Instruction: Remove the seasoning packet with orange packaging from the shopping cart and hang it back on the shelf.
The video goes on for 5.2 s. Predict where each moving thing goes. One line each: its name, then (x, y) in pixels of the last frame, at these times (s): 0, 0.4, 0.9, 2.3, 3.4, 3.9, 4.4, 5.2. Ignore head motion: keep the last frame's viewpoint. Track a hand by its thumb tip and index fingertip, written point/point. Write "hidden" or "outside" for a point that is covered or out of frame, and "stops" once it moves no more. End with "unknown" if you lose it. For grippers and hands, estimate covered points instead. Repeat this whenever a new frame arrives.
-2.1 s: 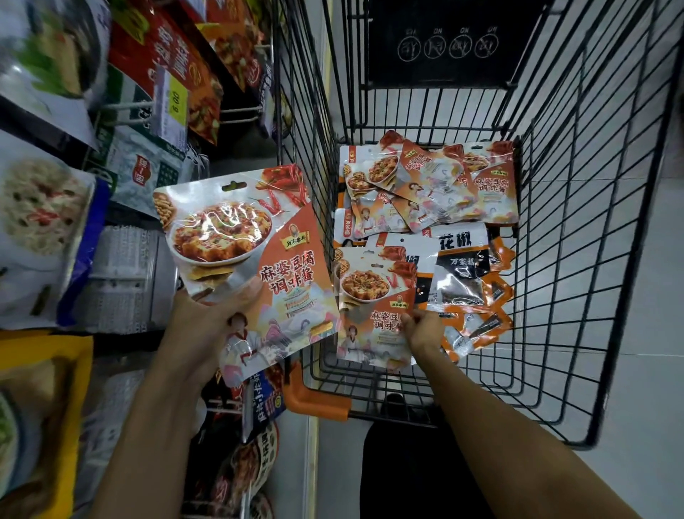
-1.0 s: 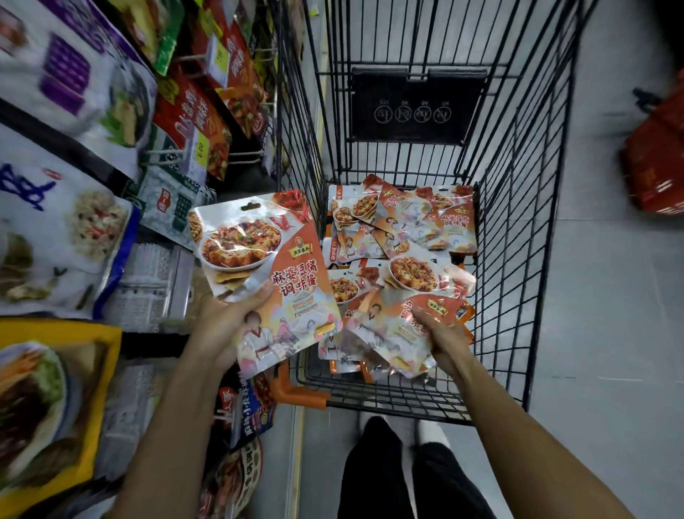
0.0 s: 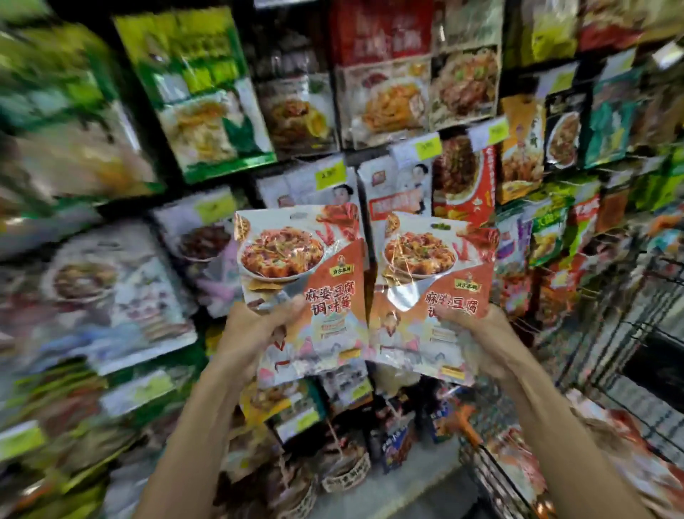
orange mapo tofu seasoning packet: (302, 291) outside outside outside hidden hidden hidden hidden
orange mapo tofu seasoning packet: (431, 295) (131, 324) (4, 379) (20, 366) outside outside (6, 339) (1, 326)
left hand: (308, 303)/(303, 303) outside outside (10, 330)/outside outside outside outside outside
right hand: (435, 310)/(436, 303) (140, 346)/(153, 329) (10, 393)/(35, 369) (6, 383)/(56, 356) outside outside/(12, 348) outside/(40, 325) (25, 328)/(60, 312)

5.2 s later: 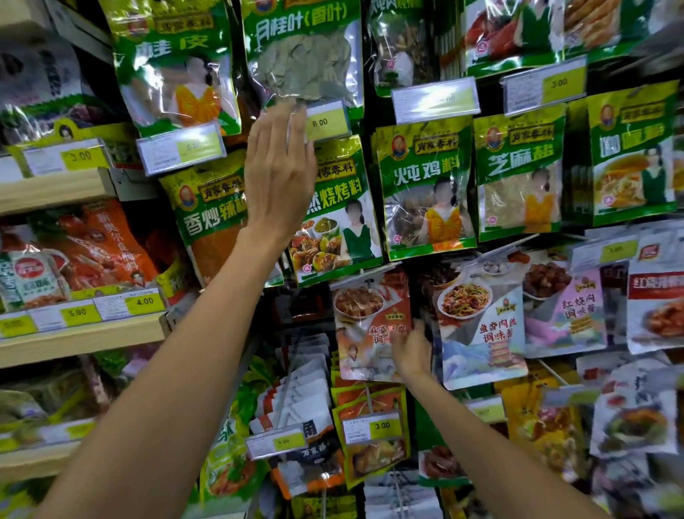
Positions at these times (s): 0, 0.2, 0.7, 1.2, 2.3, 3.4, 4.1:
left hand: (303, 139)/(295, 114) (344, 218)/(343, 203) (611, 483)/(619, 492) outside outside outside outside
right hand: (396, 330)/(409, 323) (408, 350)/(412, 338) outside outside outside outside outside

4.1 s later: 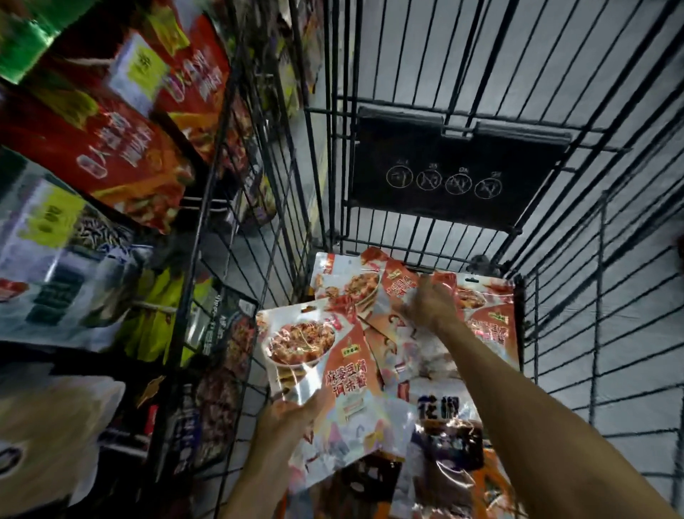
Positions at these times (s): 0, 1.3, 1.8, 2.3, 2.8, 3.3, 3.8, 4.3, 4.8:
orange mapo tofu seasoning packet: (322, 385) outside hidden hidden hidden hidden hidden hidden hidden
orange mapo tofu seasoning packet: (393, 312) (541, 453) hidden hidden hidden hidden hidden hidden hidden
left hand: (322, 393)/(301, 398) outside unknown
right hand: (391, 304)/(419, 280) (560, 477)/(570, 472) unknown

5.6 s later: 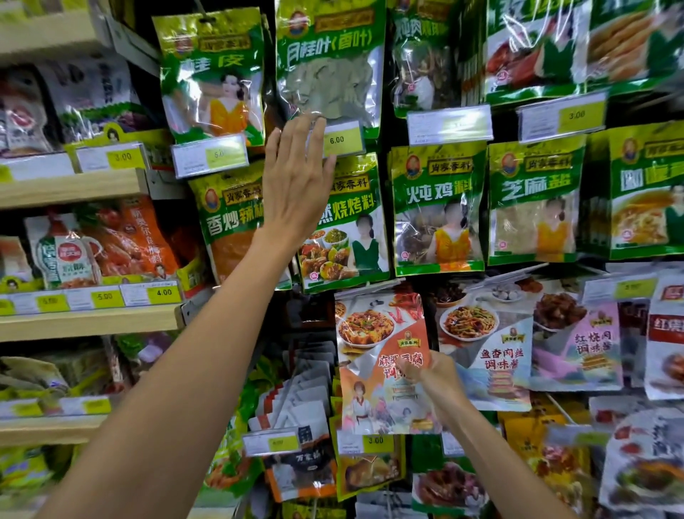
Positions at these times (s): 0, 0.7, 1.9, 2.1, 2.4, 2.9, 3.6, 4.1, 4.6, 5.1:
orange mapo tofu seasoning packet: (386, 362) (383, 350) (423, 369) hidden hidden hidden hidden hidden hidden hidden
left hand: (329, 151)/(315, 118) (342, 144)/(321, 121) outside outside outside outside outside outside outside outside
right hand: (395, 358)/(398, 359) (393, 352)/(396, 352) outside outside outside outside outside outside outside outside

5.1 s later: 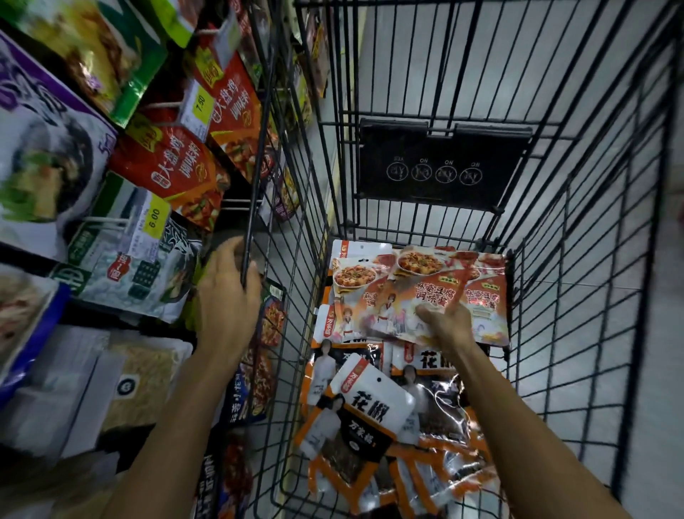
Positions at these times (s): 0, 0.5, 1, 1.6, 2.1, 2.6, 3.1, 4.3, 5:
orange mapo tofu seasoning packet: (421, 294) (378, 298) (350, 307) (344, 307) (355, 292) outside hidden hidden hidden
orange mapo tofu seasoning packet: (464, 287) (464, 287) (425, 289) (423, 293) (465, 288) (564, 480) hidden hidden hidden
left hand: (249, 260)/(239, 241) (375, 309)/(357, 306) (351, 304)/(320, 305) (344, 306)/(316, 306) (360, 302)/(337, 307) outside unknown
right hand: (415, 309)/(431, 304) (391, 303)/(401, 307) (418, 298)/(466, 285) (417, 297)/(430, 298) (452, 299)/(462, 294) outside/(541, 428) unknown

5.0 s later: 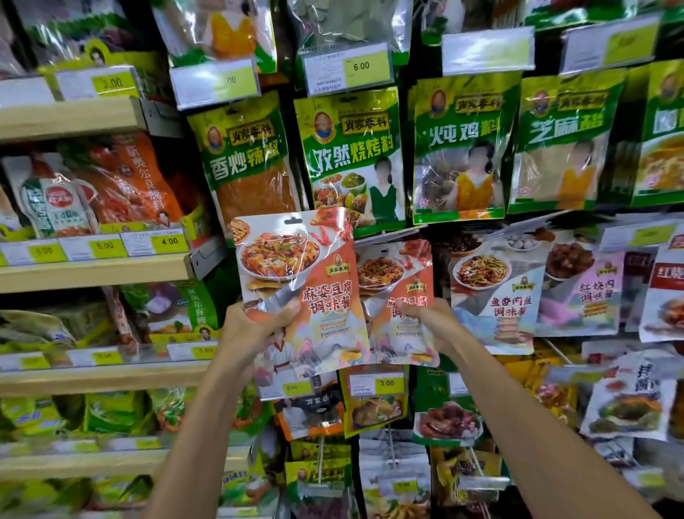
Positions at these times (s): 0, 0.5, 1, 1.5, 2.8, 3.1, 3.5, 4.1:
orange mapo tofu seasoning packet: (300, 294) (326, 321) (400, 338) (400, 323) (402, 318) (400, 313) (392, 302) (392, 300)
left hand: (302, 305)/(294, 314) (327, 340)/(318, 329) (374, 326)/(366, 334) (308, 91)/(299, 59) (358, 69)/(335, 38) (357, 69)/(335, 38) (358, 70)/(336, 40) (385, 190)/(379, 172)
right hand: (389, 301)/(409, 296) (439, 320)/(446, 308) (412, 343)/(410, 335) (411, 324)/(411, 319) (407, 316)/(411, 316) (406, 309)/(409, 310) (402, 300)/(407, 303) (438, 326)/(445, 311)

